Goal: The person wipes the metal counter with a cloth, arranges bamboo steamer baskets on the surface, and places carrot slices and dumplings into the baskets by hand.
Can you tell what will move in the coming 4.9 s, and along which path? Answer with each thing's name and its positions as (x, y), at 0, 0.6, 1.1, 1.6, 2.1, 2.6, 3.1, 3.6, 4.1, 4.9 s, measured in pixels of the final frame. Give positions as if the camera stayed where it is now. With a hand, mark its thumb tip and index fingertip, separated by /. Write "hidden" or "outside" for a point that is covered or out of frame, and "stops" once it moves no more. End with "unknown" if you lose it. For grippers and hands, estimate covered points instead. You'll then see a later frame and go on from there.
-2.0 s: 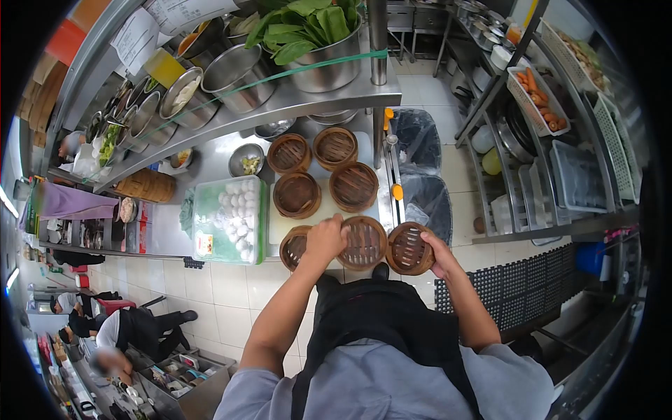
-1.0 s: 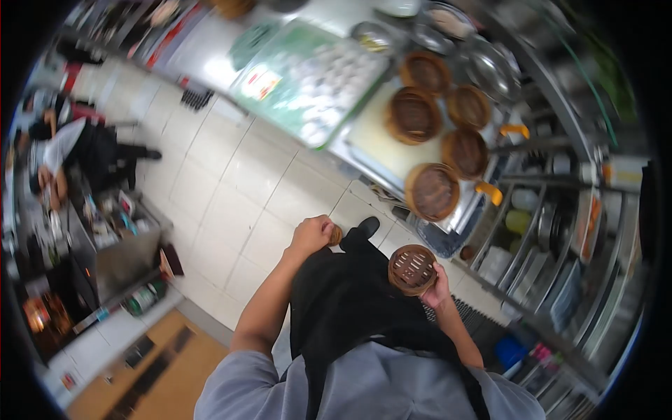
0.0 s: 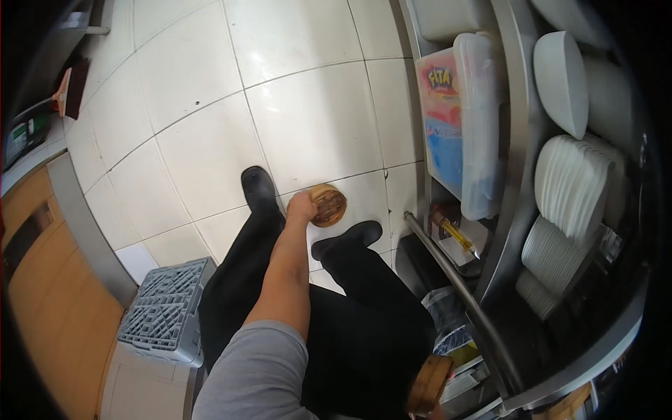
bamboo steamer basket: (563, 411) (563, 411) (563, 411) (563, 411) (563, 411) (563, 411) (560, 408) (557, 395) (559, 394) (572, 371)
bamboo steamer basket: (429, 385) outside outside hidden hidden hidden hidden hidden hidden hidden
right hand: (451, 369)/(431, 353) outside outside unknown

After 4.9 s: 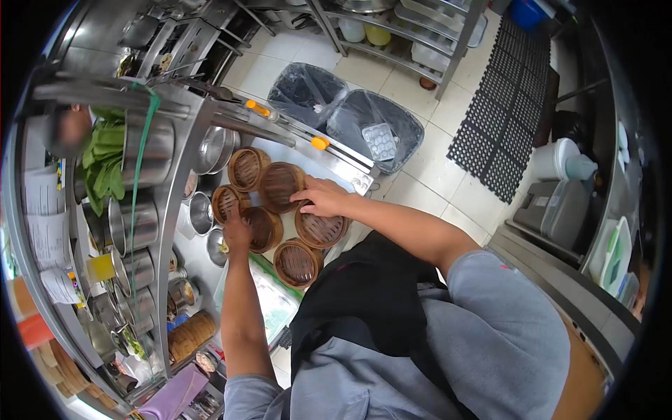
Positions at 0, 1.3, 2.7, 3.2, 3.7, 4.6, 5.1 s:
bamboo steamer basket: (229, 204) (225, 203) (216, 237) (259, 270) (242, 237) (226, 217) (224, 214)
bamboo steamer basket: (248, 168) (248, 168) (223, 190) (247, 216) (251, 176) (244, 177) (243, 175)
bamboo steamer basket: (260, 228) (260, 228) (260, 228) (260, 228) (260, 228) (239, 223) (236, 220)
bamboo steamer basket: (282, 186) (279, 188) (275, 177) (275, 177) (275, 177) (259, 186) (257, 186)
left hand: (246, 220)/(236, 201) (248, 215)/(239, 202) (217, 224)/(214, 214) (256, 246)/(250, 238) (270, 237)/(246, 220) (251, 227)/(237, 219) (248, 224)/(234, 216)
right hand: (304, 212)/(292, 201) (308, 205)/(290, 189) (300, 201)/(287, 187) (278, 192)/(261, 172) (271, 195)/(267, 181) (268, 188)/(255, 178) (268, 186)/(254, 175)

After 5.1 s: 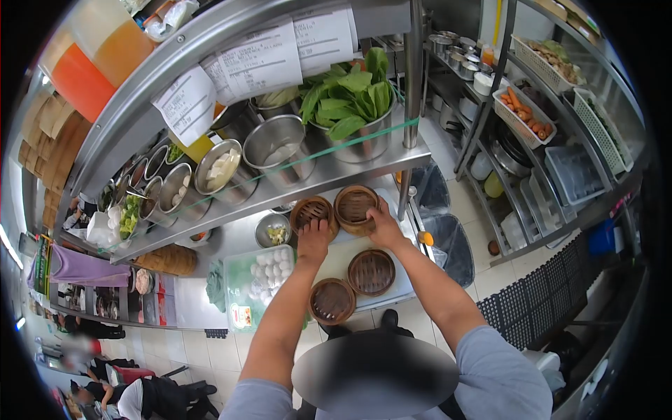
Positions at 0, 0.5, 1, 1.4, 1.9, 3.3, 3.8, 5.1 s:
bamboo steamer basket: (332, 301) (329, 285) (324, 271) stops
stack of perforated steamer liners: hidden hidden hidden (47, 149) (63, 128) (255, 285) (363, 280) (392, 290)
perforated metal steamer liner: hidden hidden hidden hidden hidden hidden (320, 239) (311, 218)
left hand: (325, 241)/(323, 226) (317, 273)/(317, 269) (301, 290)/(301, 268) (33, 141)/(36, 138) (66, 133)/(64, 117) (244, 288)/(232, 259) (311, 240)/(310, 233) (373, 251)/(374, 247)
right hand: (369, 232)/(369, 216) (386, 255)/(385, 242) (391, 268)/(392, 253) (391, 277)/(396, 259) (393, 272)/(397, 255) (329, 294)/(304, 260) (372, 273)/(352, 266) (399, 284)/(386, 274)

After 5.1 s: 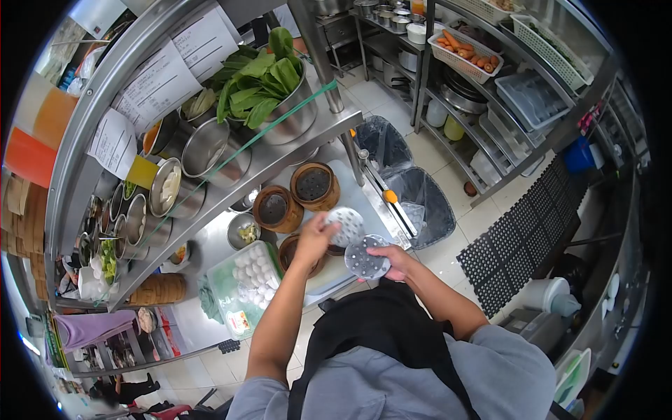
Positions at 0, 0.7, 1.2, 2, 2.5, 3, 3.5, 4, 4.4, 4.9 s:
stack of perforated steamer liners: (368, 256) (364, 265) (357, 260) (282, 267) (27, 274) (33, 194) stops
perforated metal steamer liner: hidden (340, 254) (298, 258) hidden hidden (296, 260) stops
left hand: (336, 223)/(337, 219) (326, 253)/(326, 250) (291, 263)/(286, 253) (270, 280)/(266, 273) (31, 305)/(24, 303) (53, 290)/(50, 281) (105, 227)/(105, 227) (113, 220)/(114, 217) (115, 220)/(118, 213) (110, 230)/(115, 220)
right hand: (372, 248)/(357, 242) (361, 257)/(346, 250) (362, 257)/(341, 246) (294, 269)/(291, 260) (228, 296)/(227, 290) (230, 310)/(231, 305) (241, 303)/(242, 298) (254, 304)/(256, 300) stops

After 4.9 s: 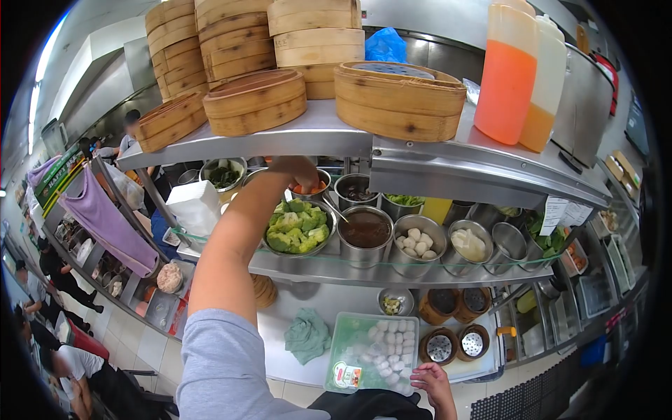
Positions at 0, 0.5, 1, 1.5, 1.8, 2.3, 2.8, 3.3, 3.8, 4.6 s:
handful of carrot slices: (306, 186) (308, 173) (302, 185) (306, 185) (306, 185) (301, 177) (294, 164) (396, 349) (480, 346) (483, 351)
left hand: (302, 194)/(309, 191) (308, 183)/(311, 178) (305, 192)/(303, 189) (308, 194)/(301, 188) (307, 194)/(301, 188) (308, 180)/(305, 174) (301, 171)/(296, 164) (400, 351)/(395, 337) (477, 348)/(476, 332) (443, 338)/(440, 337)
right hand: (421, 372)/(421, 368) (416, 376)/(417, 371) (410, 378)/(410, 374) (413, 381)/(413, 377) (412, 379)/(411, 375) (411, 379)/(410, 375) (408, 379)/(406, 375) (437, 357)/(421, 363) (480, 338)/(468, 331) (481, 348)/(474, 345)

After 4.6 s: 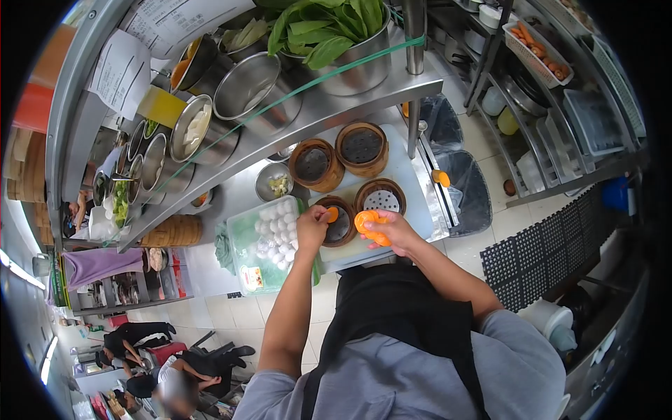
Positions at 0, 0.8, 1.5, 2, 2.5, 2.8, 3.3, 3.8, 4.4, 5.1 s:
handful of carrot slices: (373, 227) (365, 232) (359, 240) (372, 234) (405, 225) (410, 227) (402, 227) (410, 229) (407, 224) (432, 228)
round carrot slice: hidden hidden hidden hidden hidden hidden (373, 195) (375, 215) stops
left hand: (326, 212)/(324, 212) (324, 228)/(324, 225) (352, 227)/(351, 226) (337, 222)/(335, 222) (375, 197)/(373, 194) (396, 206)/(393, 194) (372, 201)/(371, 199) (375, 209)/(370, 204) (382, 200)/(384, 197) (408, 241)/(407, 230)
right hand: (365, 224)/(361, 218) (360, 231)/(357, 224) (357, 247)/(352, 219) (372, 225)/(370, 225) (413, 225)/(397, 206) (425, 232)/(403, 205) (410, 231)/(393, 208) (413, 222)/(400, 208) (407, 214)/(398, 210) (432, 217)/(428, 215)

